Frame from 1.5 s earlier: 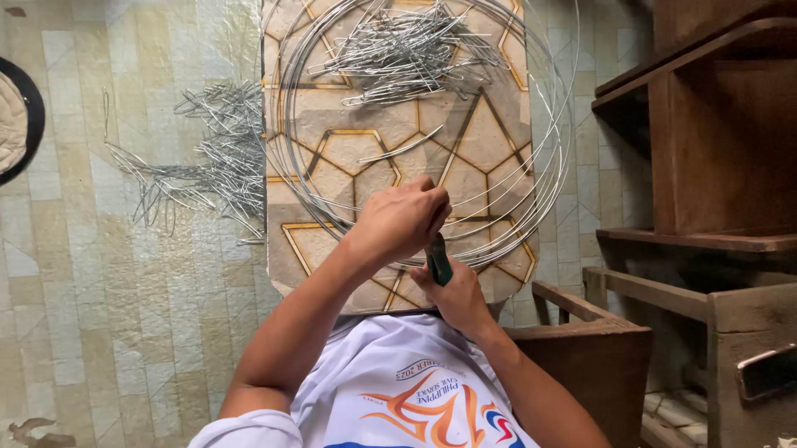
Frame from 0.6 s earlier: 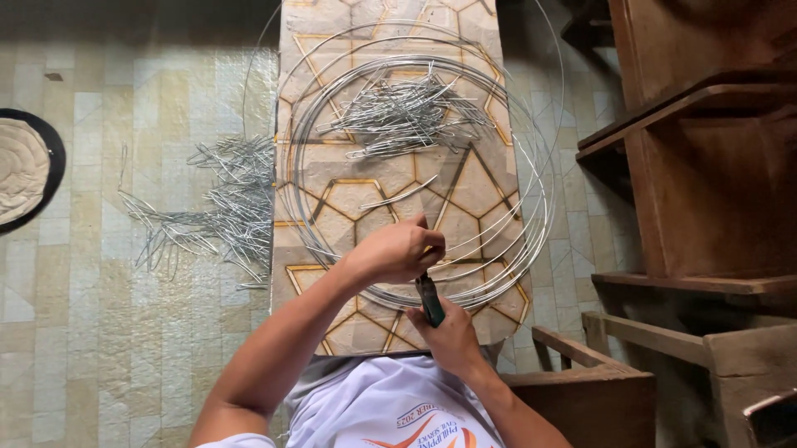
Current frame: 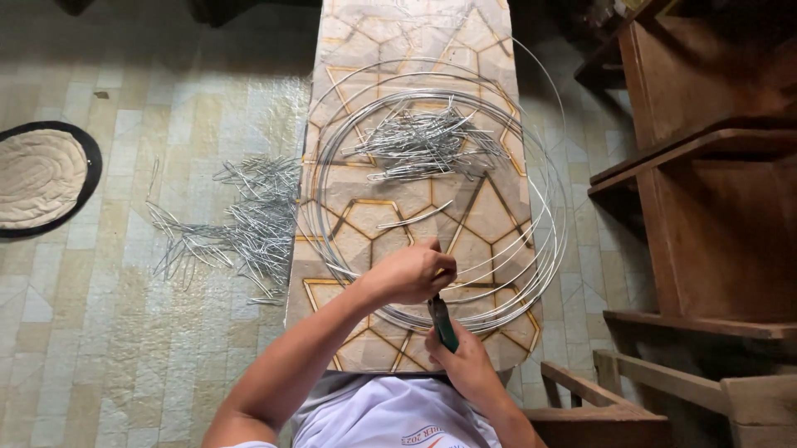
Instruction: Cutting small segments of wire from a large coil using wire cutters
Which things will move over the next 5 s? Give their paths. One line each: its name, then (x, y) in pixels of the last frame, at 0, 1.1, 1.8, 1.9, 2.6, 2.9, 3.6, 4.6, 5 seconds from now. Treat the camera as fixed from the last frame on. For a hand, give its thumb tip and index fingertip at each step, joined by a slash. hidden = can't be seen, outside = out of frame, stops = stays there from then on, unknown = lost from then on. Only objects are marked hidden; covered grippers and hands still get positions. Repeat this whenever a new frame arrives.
green-handled wire cutters: (442, 322) (446, 323) (443, 324) (442, 323) (449, 329) (449, 330) (474, 334) (463, 311) (463, 311)
left hand: (452, 279)/(448, 283) (456, 281)/(450, 288) (458, 280)/(452, 286) (456, 280)/(452, 286) (455, 282)/(453, 289) (451, 282)/(447, 286) (430, 277)/(431, 280) (431, 286)/(423, 287) (488, 219)/(479, 196)
right hand: (427, 332)/(431, 340) (422, 345)/(434, 341) (425, 333)/(437, 347) (427, 333)/(435, 344) (427, 338)/(435, 345) (425, 336)/(438, 345) (456, 348)/(462, 350) (488, 276)/(486, 270) (500, 279)/(497, 272)

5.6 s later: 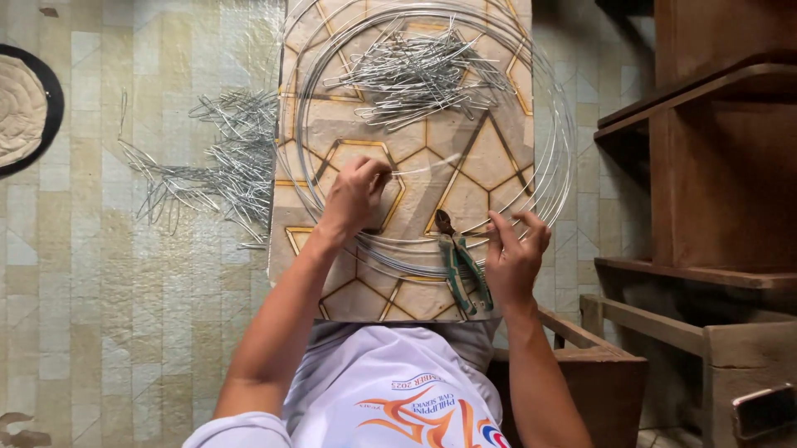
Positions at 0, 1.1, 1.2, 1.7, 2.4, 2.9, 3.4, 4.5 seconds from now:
short curved wire segment: (423, 168) (382, 192) (383, 193) (379, 201) (379, 200) (384, 198) (374, 194) (374, 192)
left hand: (392, 177)/(391, 172) (361, 176)/(369, 165) (358, 175)/(366, 165) (379, 194)/(386, 175) (379, 193)/(388, 178) (382, 191)/(388, 181) (366, 180)/(365, 171) (357, 177)/(373, 175)
right hand: (489, 224)/(490, 214) (457, 209)/(465, 208) (460, 208)/(469, 208) (450, 210)/(457, 209) (446, 213)/(452, 211) (442, 215)/(448, 211) (428, 221)/(435, 205) (440, 213)/(442, 211)

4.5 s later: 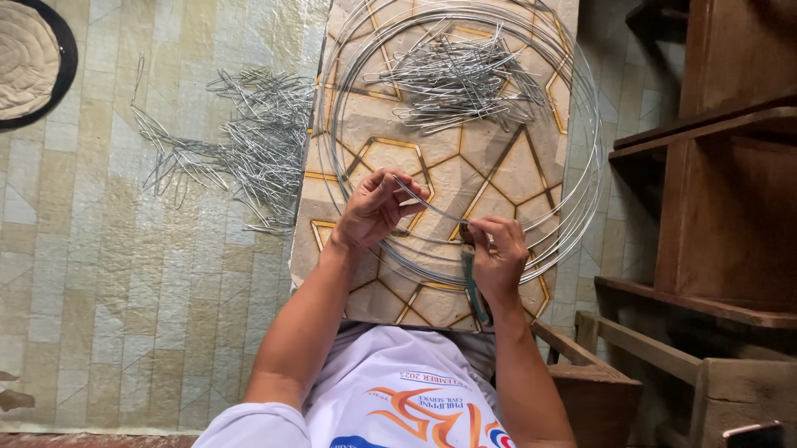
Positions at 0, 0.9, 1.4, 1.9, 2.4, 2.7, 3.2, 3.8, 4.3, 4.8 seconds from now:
right hand: (470, 224)/(473, 223) (472, 224)/(472, 220) (472, 224)/(474, 217) (471, 225)/(471, 219) (470, 225)/(474, 217) (468, 227)/(474, 216) (483, 233)/(474, 224) (479, 233)/(468, 225) (477, 243)/(466, 225) (469, 230)/(470, 229)

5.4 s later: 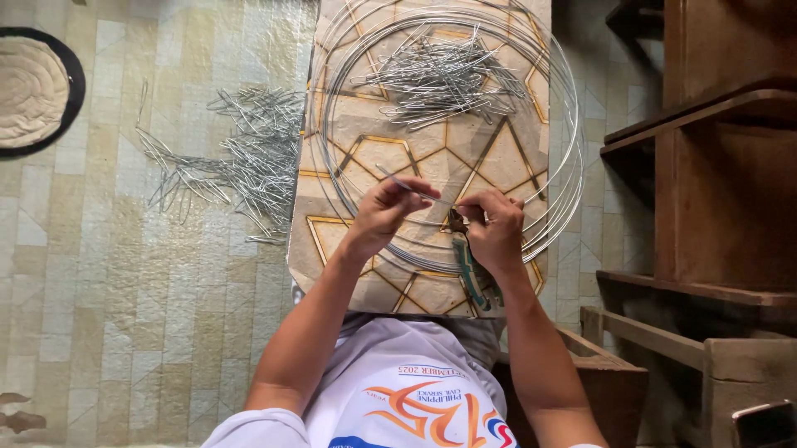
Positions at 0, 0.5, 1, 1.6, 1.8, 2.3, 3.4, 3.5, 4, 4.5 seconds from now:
green-handled wire cutters: (466, 255) (466, 255) (466, 255) (469, 249) (466, 250) (470, 247) (469, 241) (470, 240) (473, 231) (480, 244)
short curved wire segment: (416, 190) (418, 201) (418, 199) (401, 189) (397, 186) (386, 183) (386, 182) (386, 183) (393, 193) (381, 179)
left hand: (419, 197)/(428, 183) (450, 216)/(450, 202) (448, 208)/(443, 202) (439, 200)/(432, 195) (437, 199)/(431, 194) (427, 195)/(421, 190) (429, 194)/(422, 190) (430, 195)/(423, 190) (436, 197)/(431, 197) (424, 184)/(418, 182)
right hand: (456, 205)/(459, 209) (455, 211)/(458, 212) (455, 212)/(457, 209) (455, 275)/(484, 256) (466, 271)/(481, 260) (479, 255)/(468, 256) (471, 258)/(458, 248) (472, 258)/(459, 247) (462, 255)/(466, 250) (473, 270)/(482, 265)

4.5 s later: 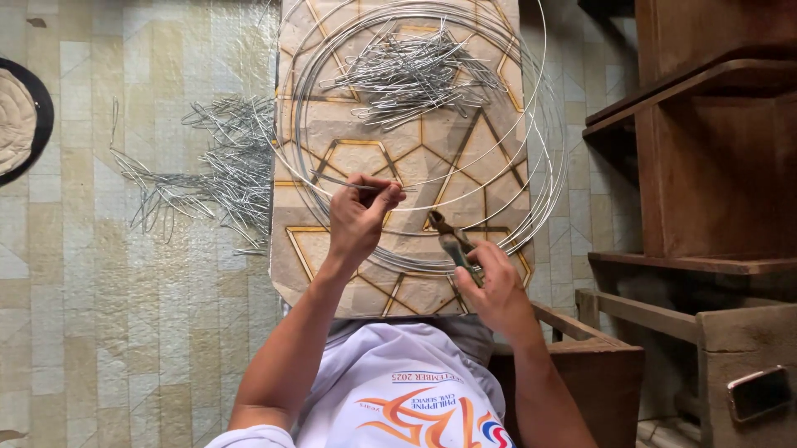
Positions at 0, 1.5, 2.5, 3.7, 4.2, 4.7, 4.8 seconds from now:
green-handled wire cutters: (453, 248) (505, 293) (505, 293) (505, 293) (462, 259) (567, 200) (591, 197)
short curved wire segment: (355, 185) (404, 159) stops
left hand: (398, 187)/(393, 185) (444, 214)/(445, 205) (454, 220)/(457, 215) (446, 216)/(450, 208) (408, 191)/(408, 188) (399, 191)/(401, 190) (399, 192)/(399, 191)
right hand: (457, 269)/(466, 263) (469, 194)/(467, 196) (444, 205)/(507, 191) (445, 200)/(444, 208) (440, 280)/(466, 242) (555, 204)/(541, 218) (572, 182)/(566, 208)

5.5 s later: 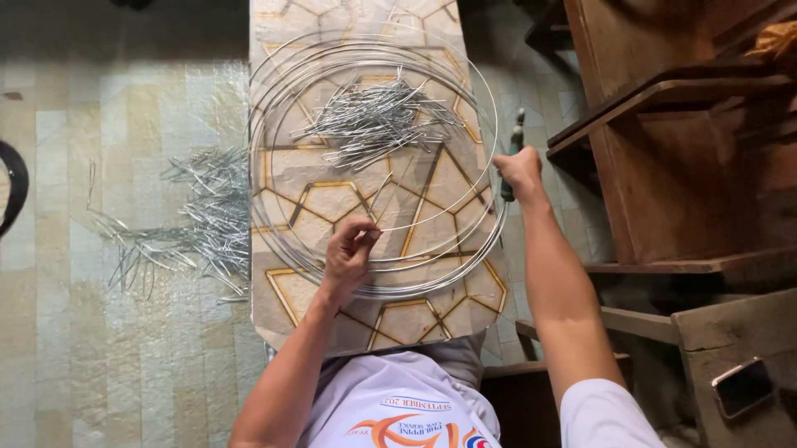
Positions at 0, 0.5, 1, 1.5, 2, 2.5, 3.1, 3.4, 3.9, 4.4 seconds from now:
green-handled wire cutters: (513, 152) (531, 206) (551, 219) (466, 241) (477, 250) stops
large coil of silver wire: (377, 171) (392, 170) (375, 180) (372, 182) (374, 190) (371, 191) (376, 189) stops
left hand: (376, 230)/(376, 229) (358, 227)/(358, 224) (347, 231)/(347, 228) (351, 231)/(349, 228) (386, 254)/(388, 253) (395, 261)/(394, 251) (392, 260)/(395, 251) (392, 259)/(395, 251) (393, 257)/(393, 252) (397, 256)/(397, 257)
right hand: (497, 161)/(506, 163) (509, 209)/(514, 205) (528, 215)/(534, 210) (454, 250)/(478, 228) (396, 241)/(423, 233) (399, 250)/(416, 238) stops

